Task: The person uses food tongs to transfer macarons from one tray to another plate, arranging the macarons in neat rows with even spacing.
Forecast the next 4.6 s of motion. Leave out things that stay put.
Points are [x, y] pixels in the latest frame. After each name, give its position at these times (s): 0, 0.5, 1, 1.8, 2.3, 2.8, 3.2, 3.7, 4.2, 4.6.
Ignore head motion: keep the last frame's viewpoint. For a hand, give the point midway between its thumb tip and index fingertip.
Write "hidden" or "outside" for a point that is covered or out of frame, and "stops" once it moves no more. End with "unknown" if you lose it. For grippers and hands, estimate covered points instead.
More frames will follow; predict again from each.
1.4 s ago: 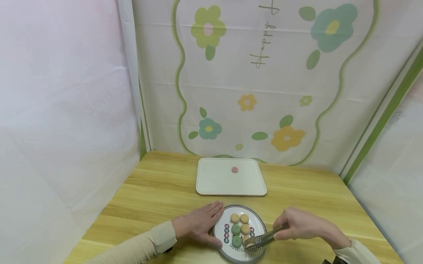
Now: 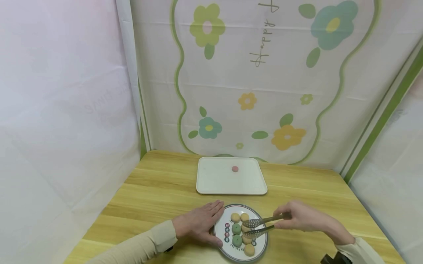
metal food tongs: [266, 224] [263, 211] [257, 197] [252, 185] [250, 179] [248, 173] [247, 171] stops
right hand: [275, 226] [272, 214] [266, 203] [259, 190] [256, 185] [253, 179] [251, 176] [250, 175] [248, 177] [248, 179]

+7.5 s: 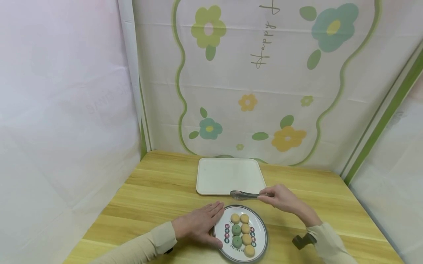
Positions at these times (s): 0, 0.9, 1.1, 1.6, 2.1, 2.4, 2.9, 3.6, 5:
metal food tongs: [252, 195] [254, 216] [254, 222] [253, 232] [255, 236] [255, 237] [255, 238] [254, 235] [274, 196]
pink macaron: [236, 195] [236, 219] [236, 227] [236, 236] [237, 241] [238, 243] [240, 248] stops
right hand: [259, 201] [264, 220] [264, 226] [263, 235] [264, 239] [263, 239] [265, 239] [263, 237] [283, 202]

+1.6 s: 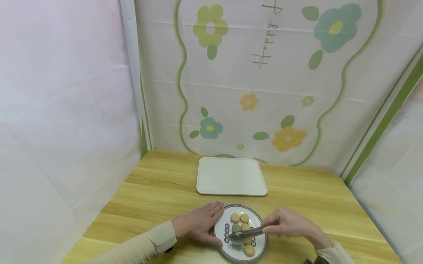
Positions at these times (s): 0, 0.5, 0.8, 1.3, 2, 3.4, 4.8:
metal food tongs: [254, 232] [255, 236] [255, 237] [256, 238] [254, 235] [274, 196] hidden
pink macaron: [237, 235] [238, 241] [238, 242] [240, 247] stops
right hand: [263, 235] [264, 239] [264, 239] [266, 239] [264, 237] [283, 202] unknown

